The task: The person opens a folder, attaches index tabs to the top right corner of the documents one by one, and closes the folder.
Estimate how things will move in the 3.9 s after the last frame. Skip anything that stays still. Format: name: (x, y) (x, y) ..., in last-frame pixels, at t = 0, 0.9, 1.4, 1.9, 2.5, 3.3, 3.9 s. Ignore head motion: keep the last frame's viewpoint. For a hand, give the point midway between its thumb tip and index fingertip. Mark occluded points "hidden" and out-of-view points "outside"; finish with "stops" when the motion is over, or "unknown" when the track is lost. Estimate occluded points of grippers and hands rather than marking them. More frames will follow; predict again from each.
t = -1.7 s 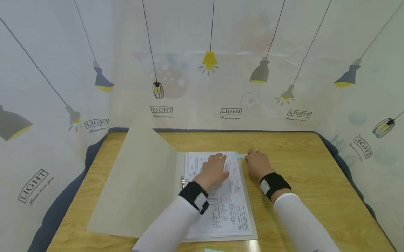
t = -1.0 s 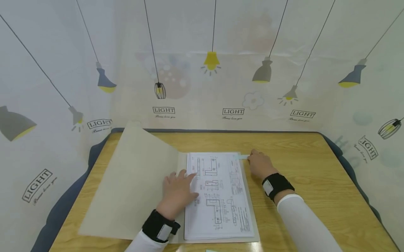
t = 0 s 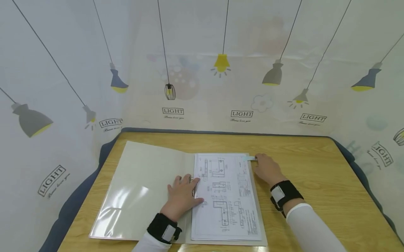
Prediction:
translucent beige folder: (169, 195) (168, 196) (170, 194) (179, 195) (179, 195) (179, 195) (128, 191)
technical drawing sheet: (224, 195) (224, 195) (224, 195) (224, 195) (223, 190) (178, 182) (170, 191)
light blue index tab: (251, 158) (252, 159) (252, 159) (252, 159) (252, 159) (169, 126) (145, 149)
left hand: (202, 186) (202, 186) (205, 186) (243, 222) (238, 204) (163, 199) (150, 211)
right hand: (254, 160) (254, 189) stops

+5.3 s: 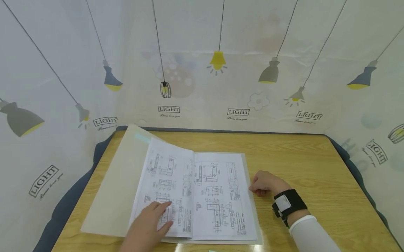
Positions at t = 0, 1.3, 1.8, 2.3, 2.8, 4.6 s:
left hand: (176, 210) (202, 181) (196, 186) stops
right hand: (250, 187) (250, 187) (251, 187) (251, 188) (252, 188) (217, 251)

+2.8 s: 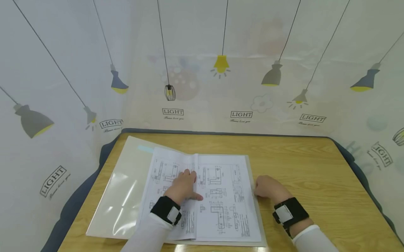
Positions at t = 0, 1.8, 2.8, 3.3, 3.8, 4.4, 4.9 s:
pad of light blue index tabs: hidden hidden (236, 201) (230, 199) (229, 201) (228, 207) (231, 242)
left hand: (200, 187) (200, 187) (220, 191) (223, 195) (222, 198) (222, 204) (226, 234)
right hand: (256, 189) outside (238, 201) (232, 198) (231, 199) (235, 192) (236, 189)

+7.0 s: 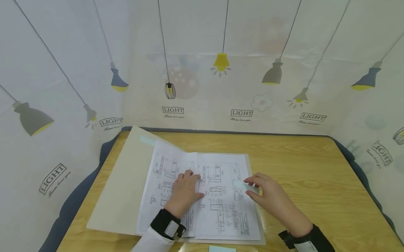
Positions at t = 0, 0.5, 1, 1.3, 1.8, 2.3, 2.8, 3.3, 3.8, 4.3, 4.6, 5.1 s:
light blue index tab: (246, 186) (249, 178) (246, 156) (246, 152) (246, 156) (246, 157) hidden hidden hidden hidden hidden (246, 158)
left hand: (203, 182) (202, 182) (202, 182) (202, 182) (202, 182) (202, 182) (202, 182) (202, 182) (202, 182) (202, 182) (202, 182) (212, 174)
right hand: (243, 186) (246, 175) (247, 154) (246, 149) (245, 153) (243, 153) (244, 154) (244, 155) (248, 153) (246, 155) (248, 157) (248, 158)

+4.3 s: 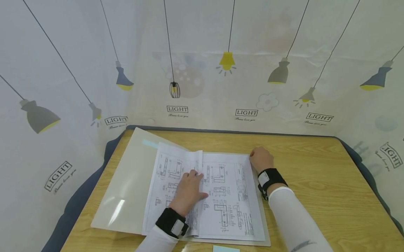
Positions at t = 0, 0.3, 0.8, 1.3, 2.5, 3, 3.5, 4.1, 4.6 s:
left hand: (206, 181) (206, 182) (216, 174) (241, 165) (247, 164) (246, 164) (248, 166) (212, 178) (204, 186)
right hand: (250, 155) (252, 157) (252, 159) (252, 159) (253, 159) (263, 160) stops

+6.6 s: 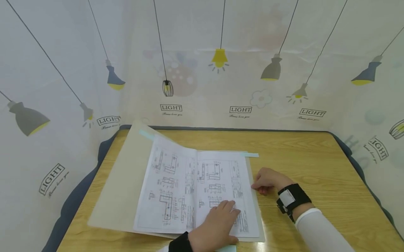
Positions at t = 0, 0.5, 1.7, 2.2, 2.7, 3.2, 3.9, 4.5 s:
translucent beige folder: (124, 179) (124, 179) (124, 179) (124, 185) (127, 187) (129, 188) (123, 180) (123, 180)
technical drawing sheet: (225, 191) (224, 190) (180, 182) (170, 187) (170, 188) (171, 190) (169, 183) (169, 183)
light blue index tab: (251, 155) (249, 154) hidden (146, 142) (145, 148) (147, 150) (150, 135) (150, 135)
left hand: (238, 221) (237, 223) (163, 200) (144, 216) (145, 213) (150, 211) (211, 200) (213, 179)

